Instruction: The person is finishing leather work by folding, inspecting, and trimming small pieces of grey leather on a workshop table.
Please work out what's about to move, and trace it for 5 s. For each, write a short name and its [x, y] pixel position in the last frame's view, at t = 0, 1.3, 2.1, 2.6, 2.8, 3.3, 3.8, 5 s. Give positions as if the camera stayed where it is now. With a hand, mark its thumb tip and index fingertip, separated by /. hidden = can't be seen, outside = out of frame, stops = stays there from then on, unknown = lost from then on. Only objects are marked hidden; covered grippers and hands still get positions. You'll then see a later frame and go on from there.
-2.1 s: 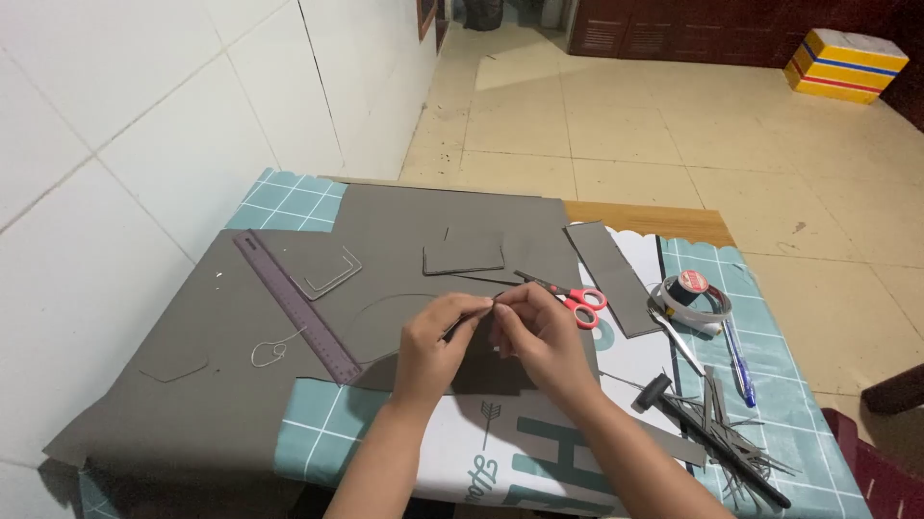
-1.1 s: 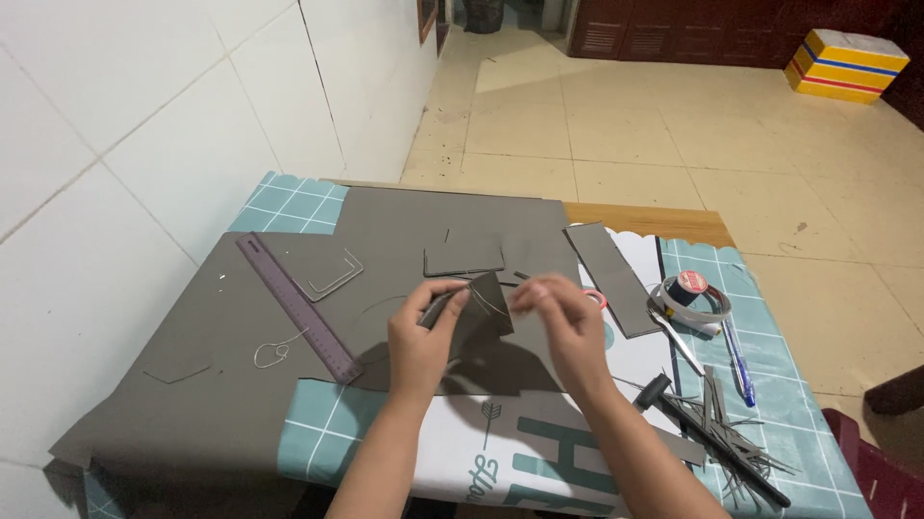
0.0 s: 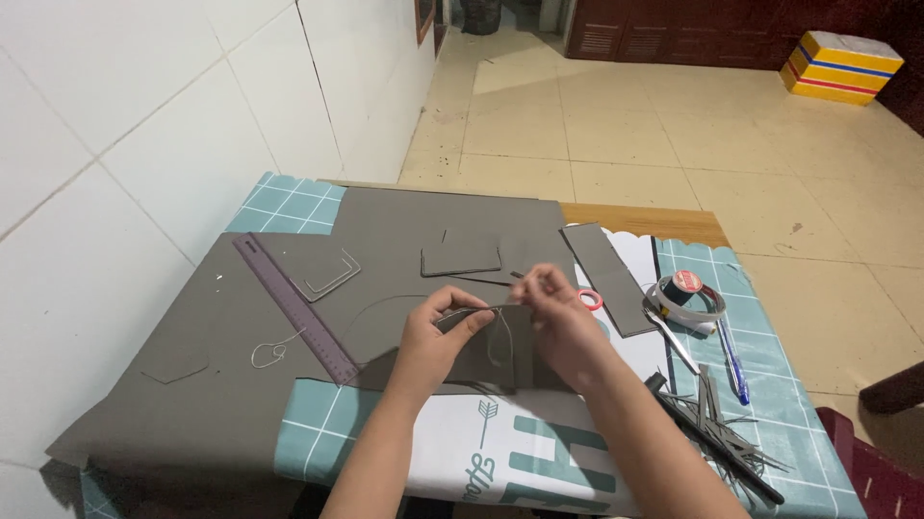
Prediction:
grey leather piece with stitching: [476, 340] [475, 336] [467, 350] [464, 332] [473, 335] [475, 328] [475, 329] [482, 312]
sewing needle with white thread: [511, 296] [633, 266] [493, 297] [495, 308] [498, 303] [488, 295] [484, 300] [483, 304]
left hand: [493, 309]/[484, 308] [448, 289]/[456, 288] [448, 289]/[454, 288] [432, 271]/[479, 285] [477, 307]/[479, 305] [459, 295]/[468, 292] [464, 293]/[467, 291] [467, 310]/[470, 306]
right hand: [527, 281]/[525, 281] [666, 257]/[662, 250] [521, 303]/[495, 295] [497, 312]/[490, 306] [509, 308]/[504, 300] [514, 304]/[488, 269] [493, 318]/[488, 305] [495, 321]/[484, 309]

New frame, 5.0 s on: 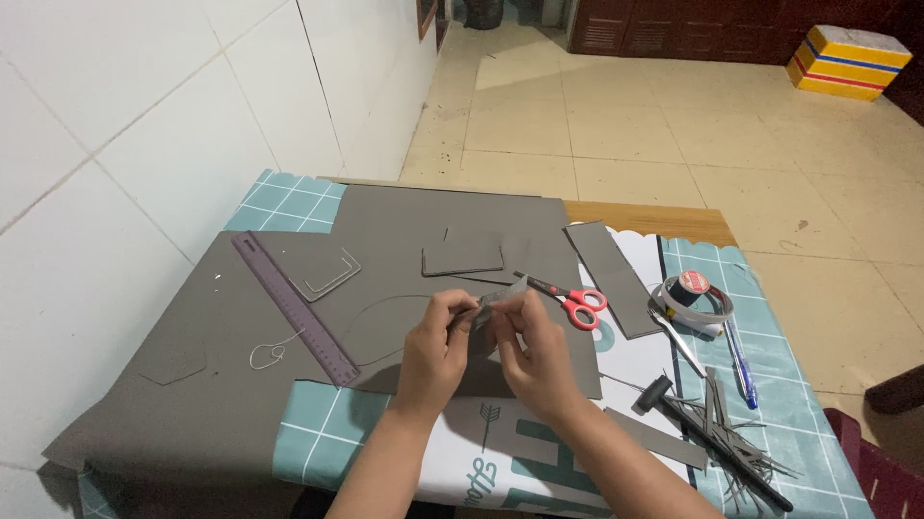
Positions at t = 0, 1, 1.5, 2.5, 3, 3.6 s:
grey leather piece with stitching: [485, 314] [486, 304] [485, 312] [492, 331] [484, 324] [478, 337]
sewing needle with white thread: [487, 306] [484, 310] [493, 310] [541, 286] [607, 279] [535, 327]
left hand: [470, 312]/[473, 308] [473, 303]/[465, 300] [480, 305]/[479, 302] [484, 312]/[484, 314] [445, 282]/[456, 289] [452, 305]/[446, 291]
right hand: [498, 323]/[488, 311] [488, 320]/[479, 331] [501, 312]/[491, 330] [572, 270]/[567, 268] [643, 245]/[636, 245] outside

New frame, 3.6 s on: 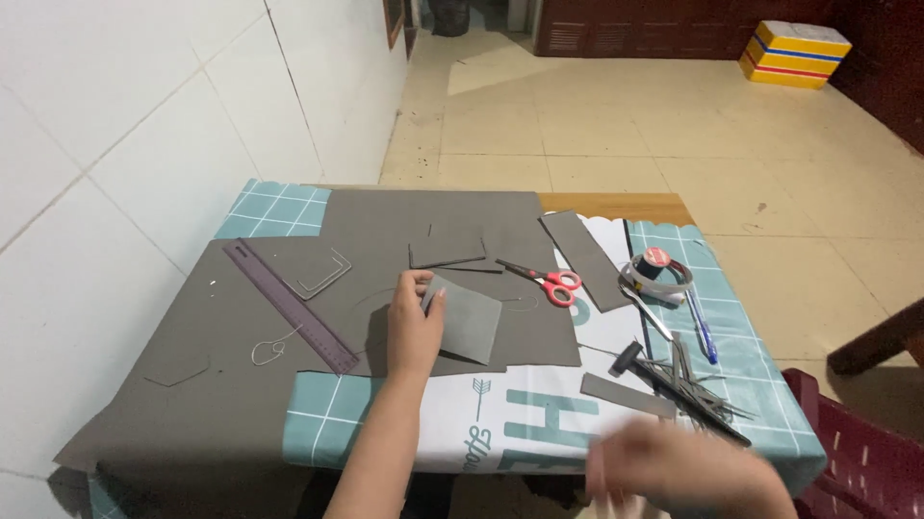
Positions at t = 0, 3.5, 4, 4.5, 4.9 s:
left hand: [438, 293]/[431, 280] [434, 295]/[428, 278] [434, 294]/[428, 278] [416, 288]/[425, 271] [403, 287]/[413, 272]

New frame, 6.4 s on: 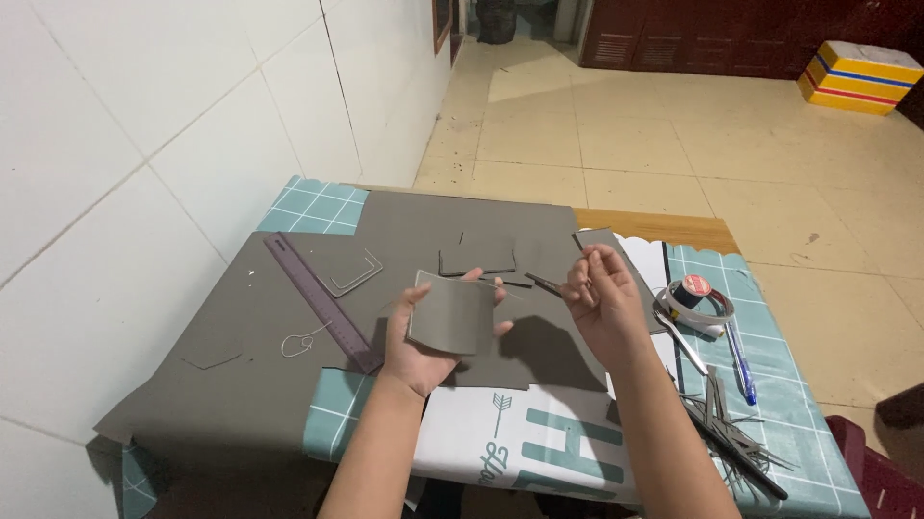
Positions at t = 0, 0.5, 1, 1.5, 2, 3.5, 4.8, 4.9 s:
grey leather piece with stitching: [450, 314] [469, 302] [484, 364] [488, 352] [473, 316] [480, 324] [486, 327] [487, 327]
sewing needle with white thread: [586, 257] [597, 256] [525, 287] [619, 253] [497, 305] stops
left hand: [429, 282]/[477, 268] [466, 284]/[432, 275] [504, 329]/[486, 289] [497, 324]/[494, 311] [458, 280]/[459, 278] [490, 299]/[488, 290] stops
right hand: [597, 254]/[589, 247] [617, 253]/[612, 243] [537, 289]/[520, 276] [626, 256]/[628, 238] [516, 307]/[496, 302] [505, 310]/[496, 302] stops

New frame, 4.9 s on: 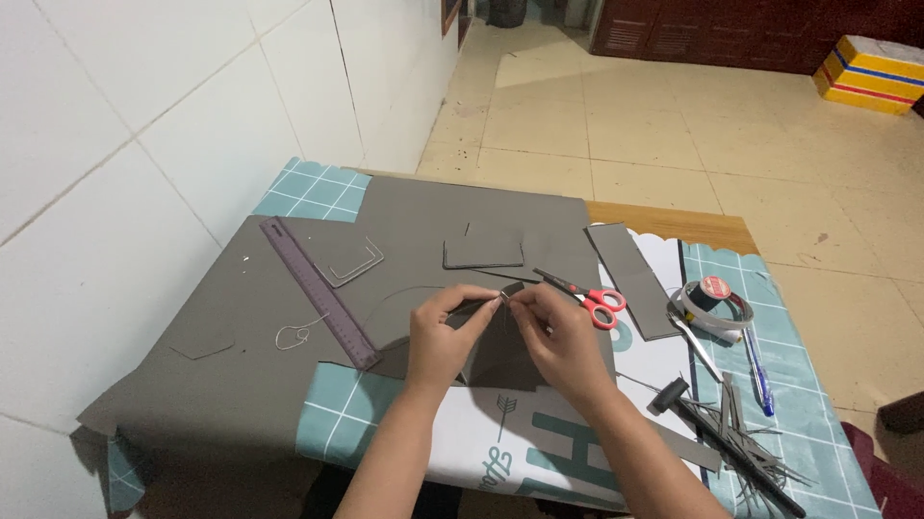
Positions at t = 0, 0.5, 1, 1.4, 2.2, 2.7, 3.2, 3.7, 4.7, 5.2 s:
grey leather piece with stitching: [494, 324] [493, 327] [493, 323] [498, 332] [500, 358] [503, 360] [505, 352] [504, 347] [501, 340] [506, 322]
sewing needle with white thread: [505, 296] [506, 297] [507, 298] [513, 302] [521, 312] [526, 307] [620, 283] [653, 270] [519, 306] [522, 291]
left hand: [500, 298]/[502, 292] [501, 304]/[509, 297] [499, 295]/[498, 291] [507, 302]/[507, 297] [523, 324]/[515, 315] [526, 324]/[517, 317] [516, 317]/[507, 312] [510, 310]/[502, 306] [512, 313]/[506, 301] [488, 289]/[512, 288]
right hand: [517, 308]/[506, 301] [516, 307]/[506, 303] [515, 310]/[511, 320] [520, 301]/[513, 315] [525, 302]/[518, 313] [537, 288]/[526, 300] [662, 250]/[650, 253] [691, 253]/[678, 249] [530, 300]/[515, 299] [532, 292]/[518, 288]

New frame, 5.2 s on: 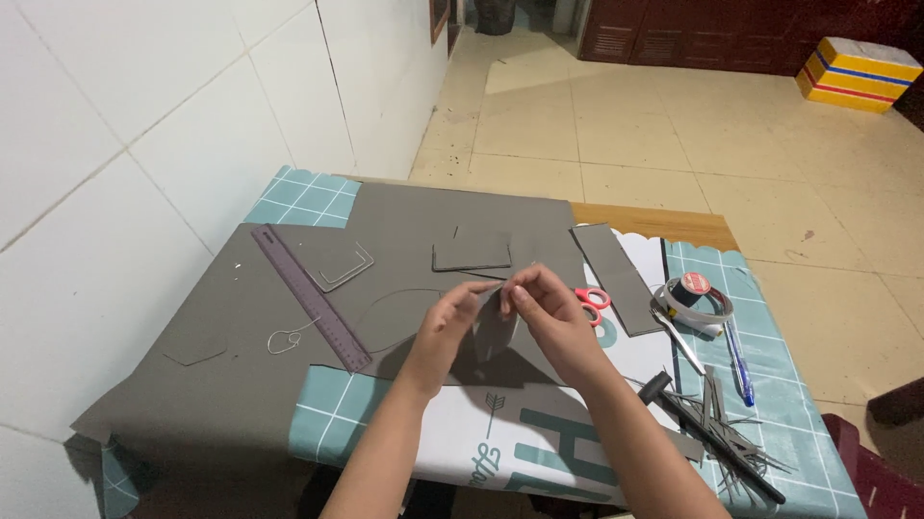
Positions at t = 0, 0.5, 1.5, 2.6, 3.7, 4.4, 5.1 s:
grey leather piece with stitching: [492, 320] [475, 301] [480, 317] [484, 316] [490, 299] [497, 310] [504, 354]
sewing needle with white thread: [507, 290] [567, 256] [486, 297] [485, 297] [483, 292] [476, 294] [497, 305]
left hand: [473, 289]/[498, 288] [446, 283]/[452, 286] [468, 291]/[473, 289] [472, 298]/[472, 297] [472, 297]/[470, 296] [469, 294]/[471, 295] [494, 304]/[488, 317]
right hand: [516, 291]/[503, 288] [574, 262]/[563, 253] [493, 309]/[487, 297] [490, 307]/[480, 309] [494, 305]/[490, 320] [558, 263]/[534, 270] [500, 313]/[490, 321]

